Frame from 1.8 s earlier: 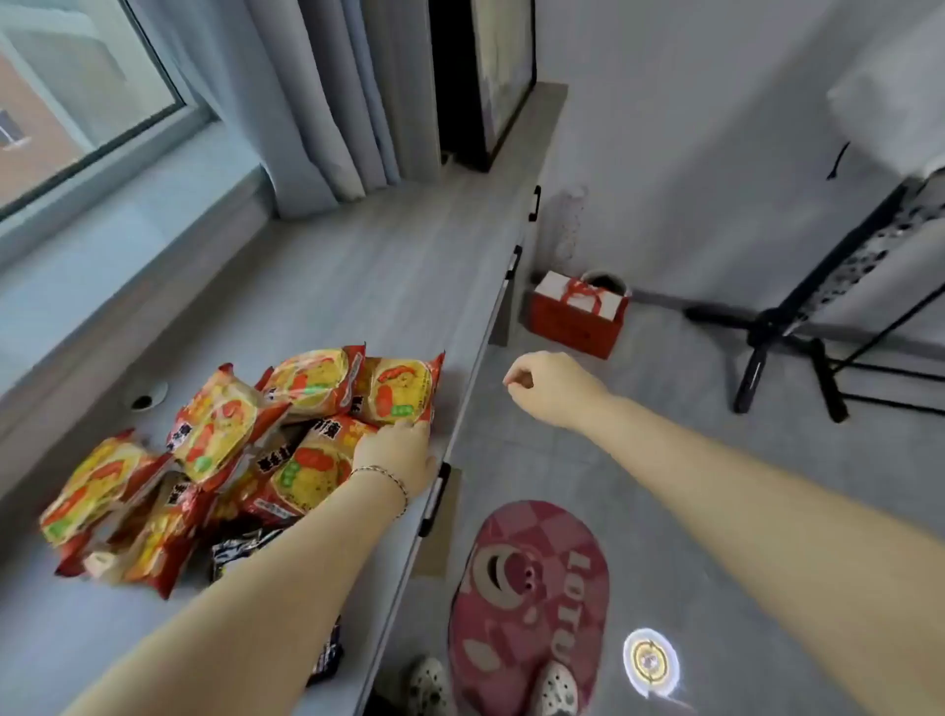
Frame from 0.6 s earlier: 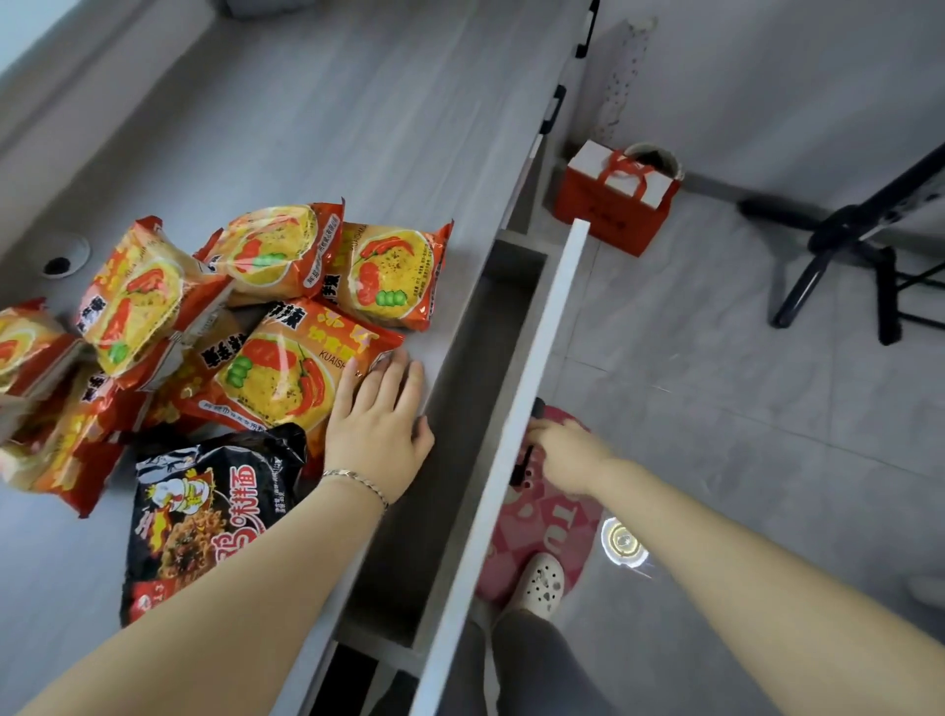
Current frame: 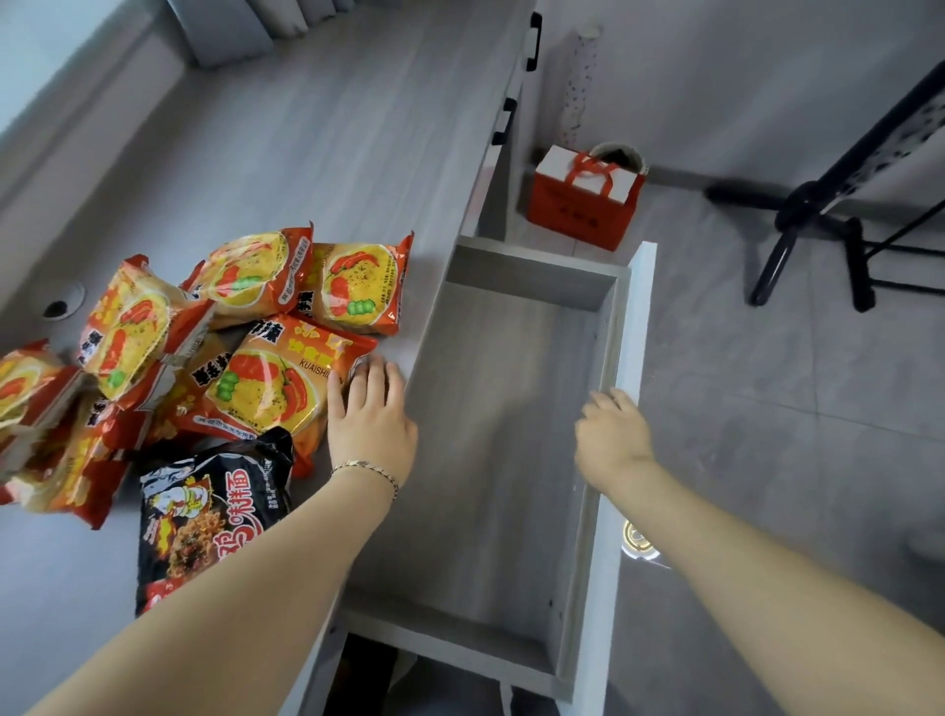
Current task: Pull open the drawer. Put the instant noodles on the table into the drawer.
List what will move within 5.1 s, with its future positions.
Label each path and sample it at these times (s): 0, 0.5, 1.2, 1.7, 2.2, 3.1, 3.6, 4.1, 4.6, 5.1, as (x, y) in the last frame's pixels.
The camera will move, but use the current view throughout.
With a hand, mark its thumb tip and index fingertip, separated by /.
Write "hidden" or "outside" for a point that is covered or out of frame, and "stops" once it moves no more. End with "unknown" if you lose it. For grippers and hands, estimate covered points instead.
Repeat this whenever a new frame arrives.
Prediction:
gray wooden drawer: (495, 450) (546, 466) (558, 455) stops
black instant noodle packet: (211, 520) (211, 520) (219, 541) (233, 568) (398, 406) (513, 416) (507, 435) stops
orange instant noodle packet: (270, 387) (270, 387) (273, 383) (280, 389) (504, 333) (599, 390) (596, 412) stops
orange instant noodle packet: (354, 285) (354, 285) (354, 285) (354, 285) (354, 285) (354, 285) (359, 282) (372, 301) (590, 319) (622, 366)
orange instant noodle packet: (251, 272) (251, 272) (251, 272) (251, 272) (251, 272) (251, 272) (250, 270) (263, 270) (415, 266) (513, 387)
left hand: (402, 410)/(388, 358) (405, 407)/(391, 356) (264, 456)/(191, 437) (279, 532)/(229, 469) (389, 353)/(364, 365) (491, 414)/(493, 426) (248, 303)/(257, 277) (280, 294)/(301, 255) (392, 318)/(416, 248) (495, 446)/(535, 387)
right hand: (582, 439)/(579, 420) (689, 479)/(683, 457) (321, 379)/(331, 337) (295, 386)/(342, 375) (534, 338)/(567, 338) (592, 409)/(609, 393) (358, 283)/(389, 310) (373, 315)/(381, 316) (600, 340)/(595, 340) (623, 434)/(613, 440)

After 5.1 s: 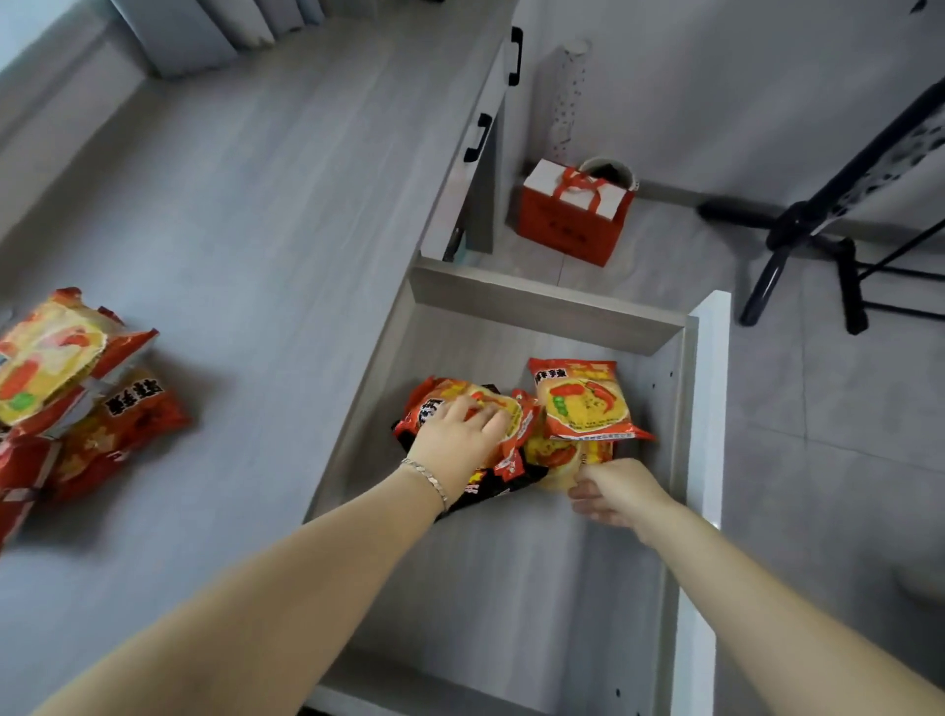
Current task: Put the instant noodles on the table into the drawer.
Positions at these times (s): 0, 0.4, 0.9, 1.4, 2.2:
orange instant noodle packet: (472, 418) (472, 438) (482, 440) stops
orange instant noodle packet: (56, 359) (56, 359) (49, 354) (68, 332) (454, 409)
orange instant noodle packet: (118, 428) (118, 428) (118, 428) (106, 409) (529, 384)
left hand: (443, 486)/(489, 422) (441, 408)/(452, 403) (82, 401)/(46, 366) (23, 377)/(22, 388) (413, 510)/(444, 474)
right hand: (581, 475)/(571, 481) (515, 431)/(493, 432) (154, 414)/(203, 401) (154, 372)/(136, 395) (561, 445)/(551, 459)

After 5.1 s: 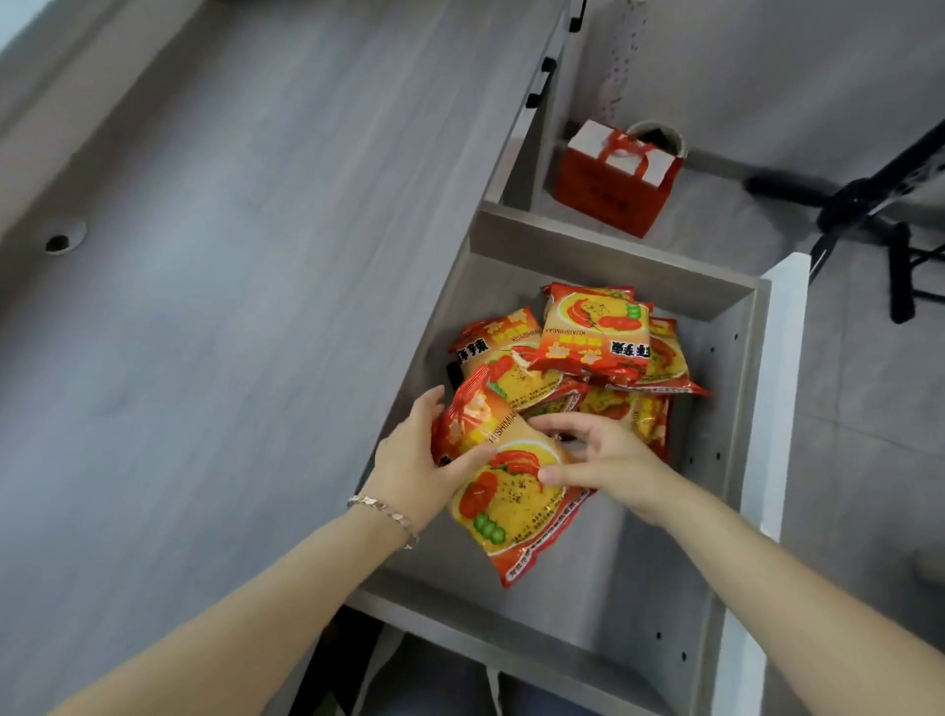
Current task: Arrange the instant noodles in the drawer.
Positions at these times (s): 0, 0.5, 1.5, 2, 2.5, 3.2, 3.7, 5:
orange instant noodle packet: hidden (527, 383) (527, 383) (527, 383) (527, 383) (515, 389) (541, 550) (518, 575)
orange instant noodle packet: (509, 359) (509, 359) (498, 384) (440, 515) (425, 527) (416, 530) stops
orange instant noodle packet: (509, 480) (431, 528) (435, 537) hidden hidden hidden hidden hidden
left hand: (500, 441)/(447, 380) (413, 497)/(377, 448) (435, 444)/(423, 413) (443, 498)/(429, 441) (476, 536)/(448, 479) (459, 537)/(445, 477) (462, 532)/(448, 480) (471, 535)/(484, 478)
right hand: (531, 476)/(523, 424) (460, 507)/(462, 486) (526, 403)/(525, 397) (462, 527)/(454, 510) (502, 529)/(485, 503) (539, 400)/(539, 393) (578, 577)/(570, 547) (517, 556)/(505, 516)

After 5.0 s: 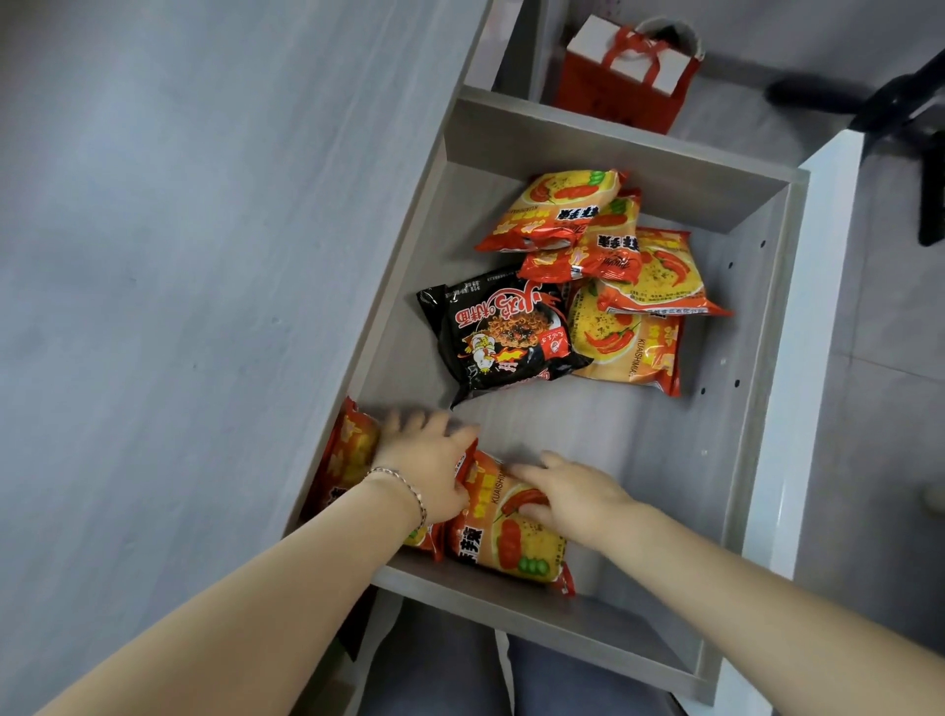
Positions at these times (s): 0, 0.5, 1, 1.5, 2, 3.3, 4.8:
black instant noodle packet: (499, 331) (499, 331) (499, 331) (499, 331) (499, 331) (499, 331) (499, 304)
orange instant noodle packet: (628, 343) (621, 338) (654, 378) (573, 412) (564, 497) (532, 515) (532, 515)
orange instant noodle packet: (661, 275) (661, 275) (661, 275) (661, 275) (661, 275) (648, 281) (439, 370)
orange instant noodle packet: (384, 480) (385, 477) (385, 477) (385, 477) (393, 476) (394, 479) (403, 478)
left hand: (461, 482)/(475, 420) (487, 479)/(485, 449) (556, 383)/(527, 352) (552, 411)/(534, 414) (463, 448)/(461, 406) (476, 420)/(458, 408) (427, 398)/(464, 340)
right hand: (513, 502)/(499, 460) (630, 334)/(656, 362) (686, 365)/(716, 387) (607, 356)/(616, 352) (535, 483)/(523, 458) (653, 316)/(653, 325) (509, 323)/(506, 358)

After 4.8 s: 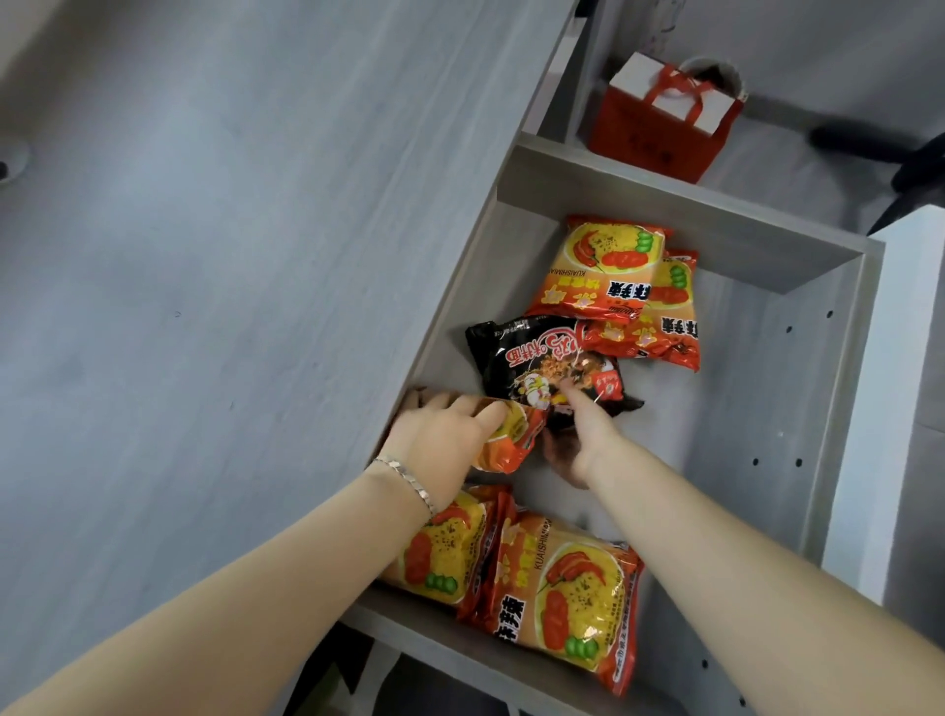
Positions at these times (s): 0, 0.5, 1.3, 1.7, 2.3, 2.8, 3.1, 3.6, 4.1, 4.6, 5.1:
black instant noodle packet: (549, 369) (589, 377) (591, 361) (592, 349) (592, 349) (592, 349) (584, 363) (570, 362) (534, 313) (507, 307) (514, 305)
orange instant noodle packet: (660, 313) (660, 313) (660, 313) (660, 313) (660, 313) (660, 313) (660, 313) (660, 313) (660, 313) (660, 313) (596, 283)
orange instant noodle packet: (601, 269) (601, 269) (601, 269) (586, 271) (518, 418) (471, 431) (472, 428) (471, 433) (476, 428) (488, 433) (488, 433)
left hand: (459, 448)/(501, 391) (489, 472)/(507, 410) (503, 468)/(487, 389) (518, 360)/(495, 336) (500, 387)/(510, 351) (493, 506)/(500, 374) (467, 473)/(500, 372) (453, 471)/(461, 362) (451, 471)/(445, 361) (517, 370)/(498, 303) (556, 364)/(518, 274)
right hand: (547, 374)/(540, 407) (612, 381)/(614, 406) (582, 364)/(593, 416) (608, 285)/(604, 304) (610, 382)/(621, 371) (517, 443)/(510, 414) (581, 397)/(600, 431) (587, 362)/(590, 375) (533, 311)/(516, 270) (520, 264)/(536, 206) (599, 305)/(610, 318)

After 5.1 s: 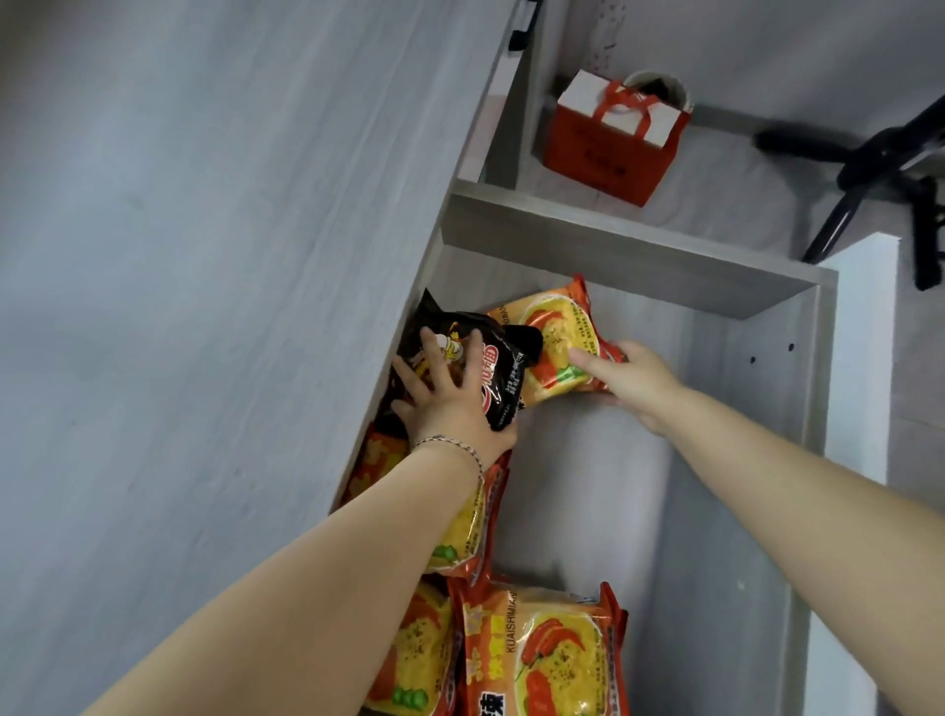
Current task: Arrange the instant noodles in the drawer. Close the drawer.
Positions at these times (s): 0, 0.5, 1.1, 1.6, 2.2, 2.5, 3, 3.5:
gray wooden drawer: (576, 487) (576, 487) (576, 487) (576, 487) (576, 487) (565, 512) (494, 493) (399, 435)
orange instant noodle packet: (543, 657) (543, 657) (543, 657) (548, 688) (552, 708) (552, 708) (552, 708) hidden
orange instant noodle packet: (549, 343) (608, 512) (546, 538) (566, 538) (566, 538) (566, 538) (566, 538) hidden
orange instant noodle packet: (443, 509) (443, 509) (430, 506) (430, 501) (436, 517) (432, 532) hidden hidden
left hand: (519, 419)/(471, 326) (508, 430)/(463, 355) (471, 550)/(408, 455) (499, 640)/(469, 640) (476, 566)/(484, 522) (335, 470)/(327, 397) (315, 478)/(315, 404) (291, 505)/(301, 403)
right hand: (558, 353)/(573, 362) (642, 540)/(652, 502) (557, 534)/(580, 484) (584, 616)/(600, 612) (774, 574)/(835, 517) (799, 576)/(841, 566) (607, 514)/(607, 527) (361, 429)/(328, 444)

